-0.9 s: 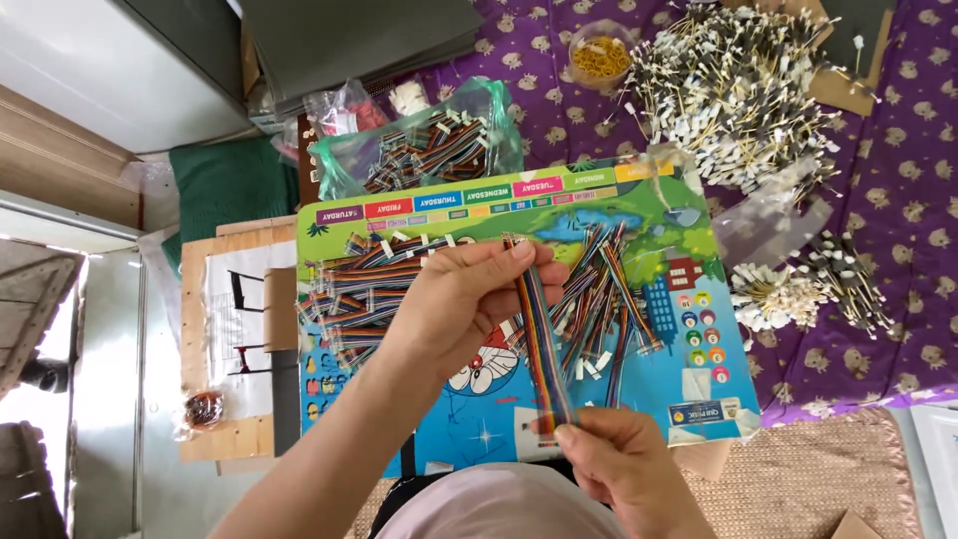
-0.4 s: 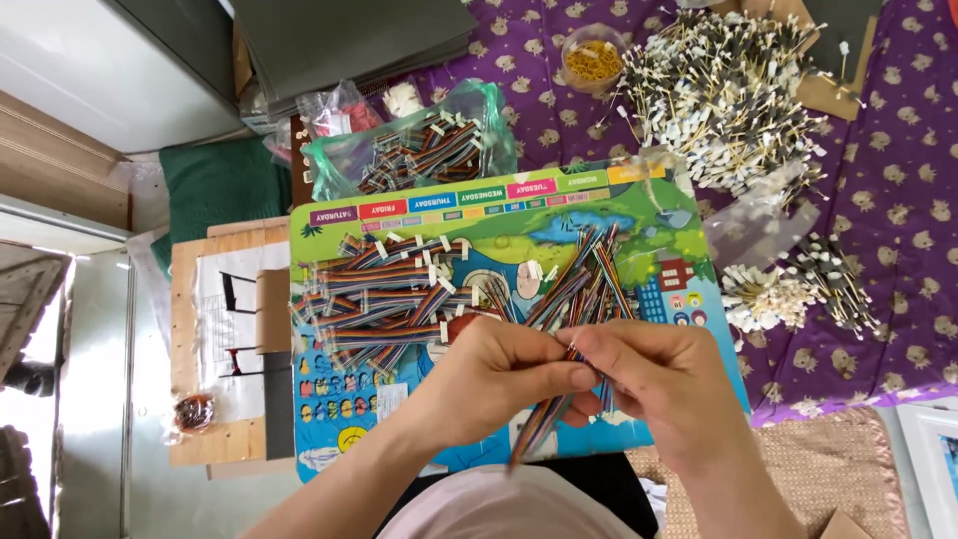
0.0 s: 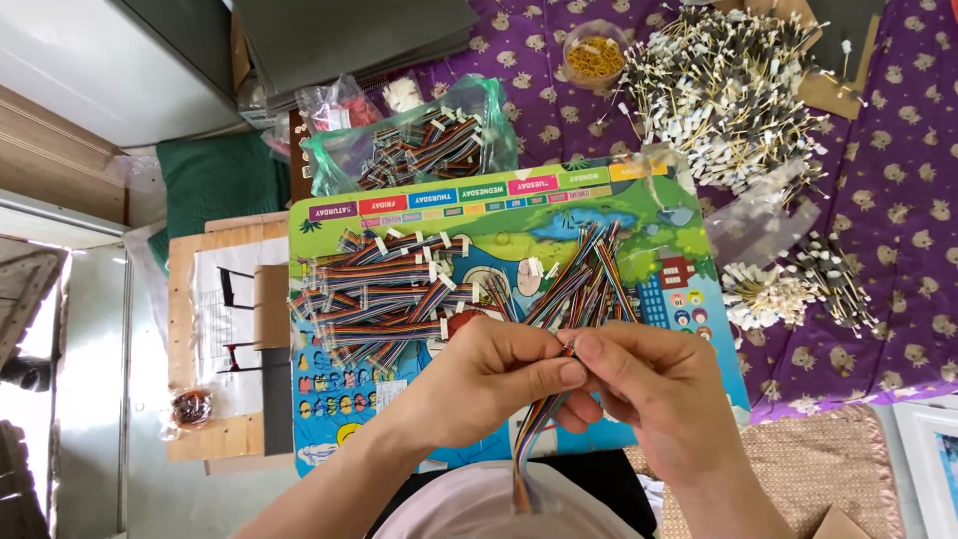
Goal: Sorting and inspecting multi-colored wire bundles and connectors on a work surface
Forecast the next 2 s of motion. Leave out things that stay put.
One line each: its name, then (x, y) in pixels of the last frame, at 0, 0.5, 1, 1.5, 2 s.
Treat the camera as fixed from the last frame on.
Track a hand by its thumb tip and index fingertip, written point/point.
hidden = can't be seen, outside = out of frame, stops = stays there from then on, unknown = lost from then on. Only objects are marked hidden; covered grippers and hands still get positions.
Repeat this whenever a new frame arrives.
multi-colored ribbon cable: (534, 424) (493, 445) (552, 345) (543, 350) (505, 403)
small white plastic connector: hidden (586, 407) (580, 388) (574, 372) (566, 368)
left hand: (578, 372)/(587, 395) (572, 359)/(572, 381) (549, 357)/(552, 383) (541, 355)/(550, 371) (543, 380)/(545, 411)
right hand: (584, 345)/(567, 338) (581, 327)/(564, 327) (587, 320)/(553, 363) (583, 352)/(568, 332) (584, 371)/(565, 344)

